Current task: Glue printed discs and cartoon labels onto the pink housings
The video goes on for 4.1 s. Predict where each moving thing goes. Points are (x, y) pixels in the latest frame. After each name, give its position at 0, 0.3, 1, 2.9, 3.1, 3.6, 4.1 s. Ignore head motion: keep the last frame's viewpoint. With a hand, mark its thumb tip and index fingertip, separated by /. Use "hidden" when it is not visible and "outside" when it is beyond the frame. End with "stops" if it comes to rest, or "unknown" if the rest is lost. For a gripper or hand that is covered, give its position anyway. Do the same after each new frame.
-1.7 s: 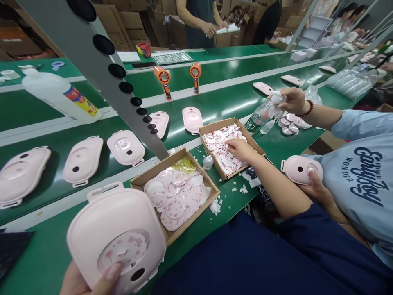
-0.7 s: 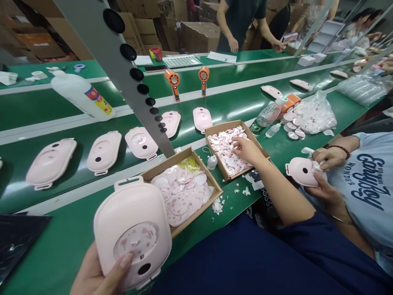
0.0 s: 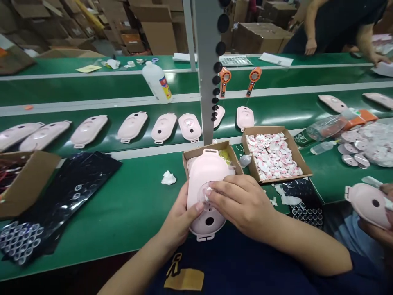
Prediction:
pink plastic housing: (208, 193) (204, 193) (200, 190) (181, 120) stops
white cartoon label: (208, 192) (211, 193) (207, 191) (171, 115) stops
white cartoon label: hidden hidden hidden hidden hidden (271, 138) (280, 138)
left hand: (202, 199)/(198, 174) (201, 203)/(196, 173) (200, 202)/(194, 179) (184, 136)/(185, 132) (240, 171)/(239, 165) (279, 143)/(275, 142) (287, 135)/(281, 138)
right hand: (217, 204)/(208, 196) (214, 204)/(202, 196) (208, 200)/(202, 197) (279, 163)/(273, 158) (261, 157)/(262, 153) (266, 147)/(265, 141) (281, 140)/(279, 133)

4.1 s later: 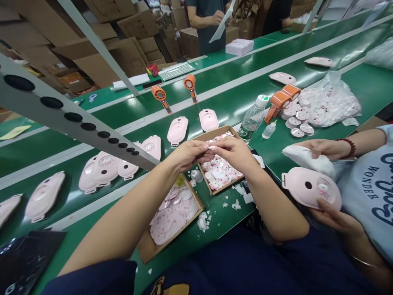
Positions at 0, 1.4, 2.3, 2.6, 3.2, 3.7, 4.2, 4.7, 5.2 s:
white cartoon label: (211, 147) (209, 152) (225, 148) (227, 150) hidden hidden hidden hidden hidden
left hand: (214, 144)/(214, 146) (210, 160)/(212, 156) (224, 154)/(229, 145) (224, 153)/(228, 146) (204, 149)/(207, 146) (208, 154)/(206, 150) (205, 147)/(208, 145) (202, 158)/(209, 149) (220, 142)/(219, 144)
right hand: (212, 149)/(207, 144) (214, 154)/(214, 156) (224, 151)/(223, 149) (229, 148)/(224, 150) (216, 158)/(215, 153) (218, 158)/(219, 155) (228, 157)/(227, 159) (217, 151)/(212, 147) (221, 147)/(222, 145)

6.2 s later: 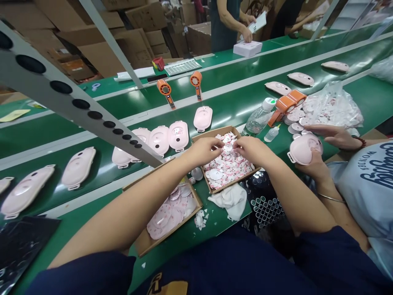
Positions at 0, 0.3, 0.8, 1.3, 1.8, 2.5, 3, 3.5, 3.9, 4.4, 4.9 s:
left hand: (222, 151)/(226, 148) (229, 148)/(229, 152) (230, 151)/(226, 154) (221, 153)/(219, 153) (216, 159)/(216, 154) (222, 138)/(221, 139) (224, 139)/(225, 135) (216, 145)/(216, 141) (219, 150)/(220, 145) (214, 141)/(214, 143) (215, 144)/(211, 143)
right hand: (236, 149)/(234, 152) (232, 148)/(229, 144) (226, 154)/(222, 149) (228, 167)/(224, 152) (254, 151)/(254, 144) (230, 141)/(230, 138) (226, 137)/(223, 137) (219, 142)/(219, 141) (226, 150)/(222, 145) (216, 138)/(218, 144) (226, 147)/(230, 148)

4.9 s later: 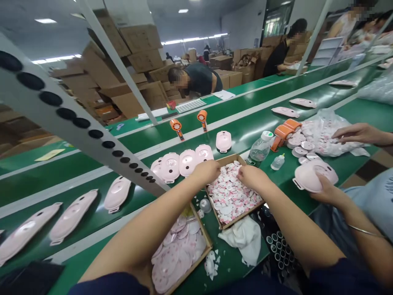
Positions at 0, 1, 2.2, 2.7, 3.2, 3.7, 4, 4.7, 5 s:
pink plastic housing: (157, 170) (157, 170) hidden outside outside outside (99, 293) (118, 284) (125, 278)
pink printed disc: hidden hidden hidden hidden hidden (171, 241) (147, 241) (128, 283) (136, 283)
left hand: (223, 175)/(219, 174) (230, 169)/(230, 175) unknown
right hand: (234, 177)/(239, 177) (233, 177)/(236, 182) (245, 257)/(233, 257) outside (184, 251)/(181, 242) (171, 264)/(175, 268) (149, 259)/(151, 261) outside/(124, 289) (164, 272)/(145, 275)

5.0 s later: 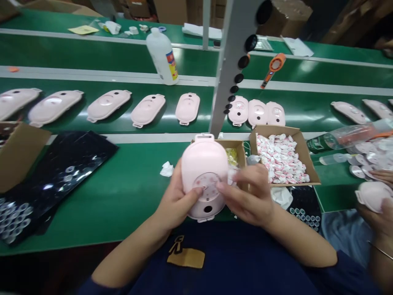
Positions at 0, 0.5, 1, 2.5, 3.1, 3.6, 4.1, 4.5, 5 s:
pink plastic housing: (205, 179) (201, 178) (209, 182) (213, 185) (178, 174) (173, 167) (198, 176) (215, 182) (212, 183)
small clear glue bottle: (254, 160) (251, 160) (246, 195) (250, 205) (282, 162) (236, 146) stops
pink printed disc: (208, 186) (204, 181) (212, 194) (215, 200) (180, 179) (174, 173) (197, 179) (215, 183) (214, 183)
white cartoon label: hidden hidden hidden hidden hidden hidden (274, 142) (218, 181) (213, 183)
left hand: (200, 185)/(187, 154) (200, 180)/(187, 149) (208, 192)/(196, 156) (208, 197)/(195, 156) (181, 175)/(165, 148) (180, 169)/(161, 142) unknown
right hand: (230, 189)/(221, 184) (250, 164)/(252, 157) (249, 204)/(243, 184) (257, 209)/(243, 193) (271, 170)/(273, 151) (237, 151)/(242, 128) (275, 146)/(269, 148) (224, 187)/(215, 184) (221, 187)/(223, 159)

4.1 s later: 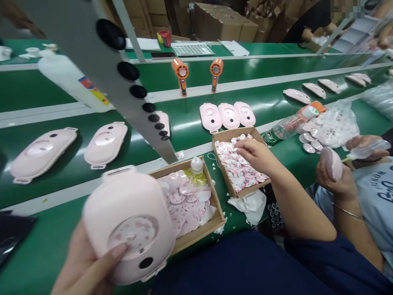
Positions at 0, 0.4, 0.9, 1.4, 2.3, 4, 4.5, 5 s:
pink plastic housing: (143, 234) (172, 230) (161, 241) (157, 236) (159, 240) hidden hidden outside
pink printed disc: (146, 238) (172, 232) (164, 239) (159, 246) (165, 253) hidden hidden outside
white cartoon label: (235, 148) (166, 238) (159, 244) (156, 250) (162, 259) hidden hidden hidden
right hand: (237, 153)/(232, 156) (175, 244)/(163, 243) (176, 239)/(162, 211) (176, 246)/(155, 245) (175, 258)/(160, 250) (263, 198)/(255, 191) (264, 237)/(259, 222) (261, 223)/(252, 207)

